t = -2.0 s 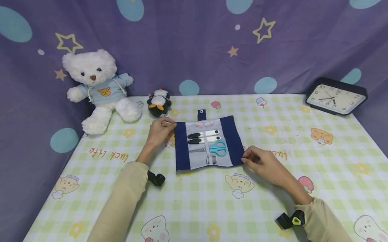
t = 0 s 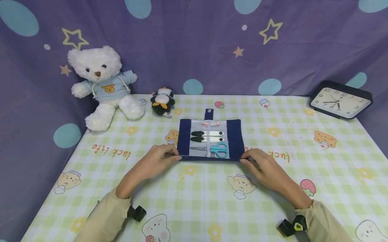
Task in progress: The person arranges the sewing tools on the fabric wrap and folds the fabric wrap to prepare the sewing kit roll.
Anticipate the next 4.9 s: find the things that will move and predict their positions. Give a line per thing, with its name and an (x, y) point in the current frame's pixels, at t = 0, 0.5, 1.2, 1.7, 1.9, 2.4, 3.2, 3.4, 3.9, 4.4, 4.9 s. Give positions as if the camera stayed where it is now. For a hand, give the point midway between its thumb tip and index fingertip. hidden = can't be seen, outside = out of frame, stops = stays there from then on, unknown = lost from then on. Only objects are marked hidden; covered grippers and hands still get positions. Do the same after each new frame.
navy fabric sewing kit wrap: (210, 141) (210, 139) (210, 138) (210, 139) (210, 139) (210, 139) (210, 136) (210, 134) stops
left hand: (176, 158) (177, 148) (177, 146) (182, 151) (182, 154) (181, 153) (178, 145) (177, 140) (177, 132) (179, 128) (179, 127)
right hand: (237, 161) (236, 149) (234, 144) (233, 144) (233, 144) (228, 154) (230, 149) (232, 145) (232, 132) stops

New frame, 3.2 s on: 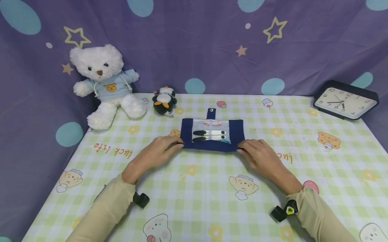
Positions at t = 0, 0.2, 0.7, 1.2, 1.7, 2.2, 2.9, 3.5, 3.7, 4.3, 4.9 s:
left hand: (179, 145) (178, 140) (179, 131) stops
right hand: (233, 149) (234, 145) (234, 133) (234, 130) (234, 130) (234, 128) (235, 128) (218, 115) (213, 111) (208, 110) (207, 118)

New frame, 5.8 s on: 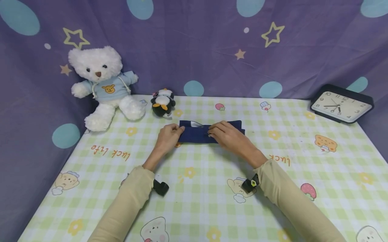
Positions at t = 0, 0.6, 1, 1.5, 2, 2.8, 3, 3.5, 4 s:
right hand: (205, 135) (205, 137) (205, 140) (205, 142) (218, 133) (240, 133) (236, 134) (239, 136) (240, 133)

